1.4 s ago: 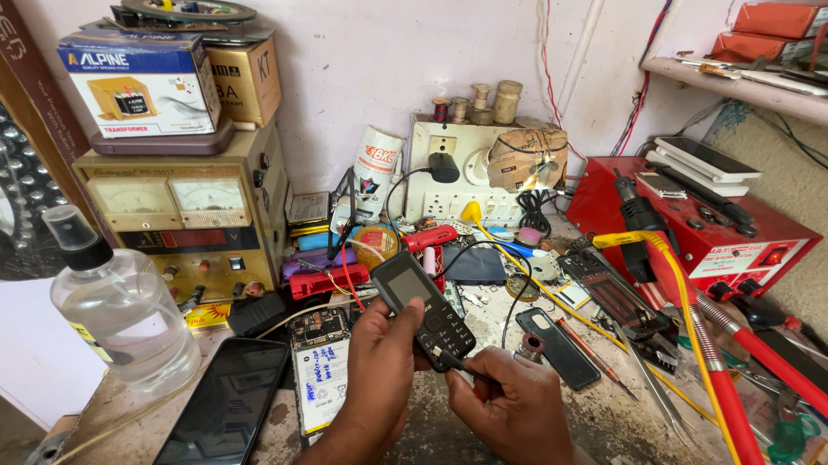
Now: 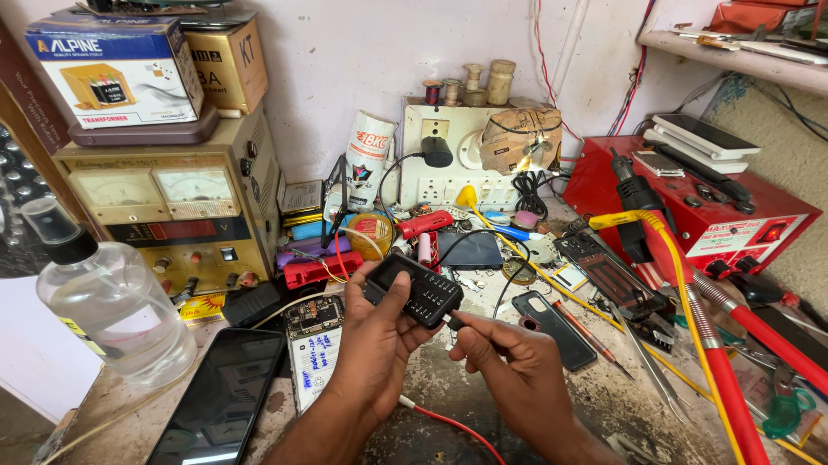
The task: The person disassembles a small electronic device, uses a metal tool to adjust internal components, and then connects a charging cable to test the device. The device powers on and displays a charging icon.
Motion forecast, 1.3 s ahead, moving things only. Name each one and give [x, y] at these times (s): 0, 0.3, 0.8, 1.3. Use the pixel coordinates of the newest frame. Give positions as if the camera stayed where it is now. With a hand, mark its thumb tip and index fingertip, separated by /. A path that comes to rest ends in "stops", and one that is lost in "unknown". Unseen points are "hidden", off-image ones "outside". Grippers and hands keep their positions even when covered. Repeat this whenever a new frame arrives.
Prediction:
left hand: [400, 277]/[387, 265] [404, 279]/[363, 249] [413, 286]/[367, 243] [424, 295]/[376, 239]
right hand: [465, 339]/[454, 314] [464, 336]/[454, 328] [463, 338]/[452, 337] [462, 344]/[454, 346]

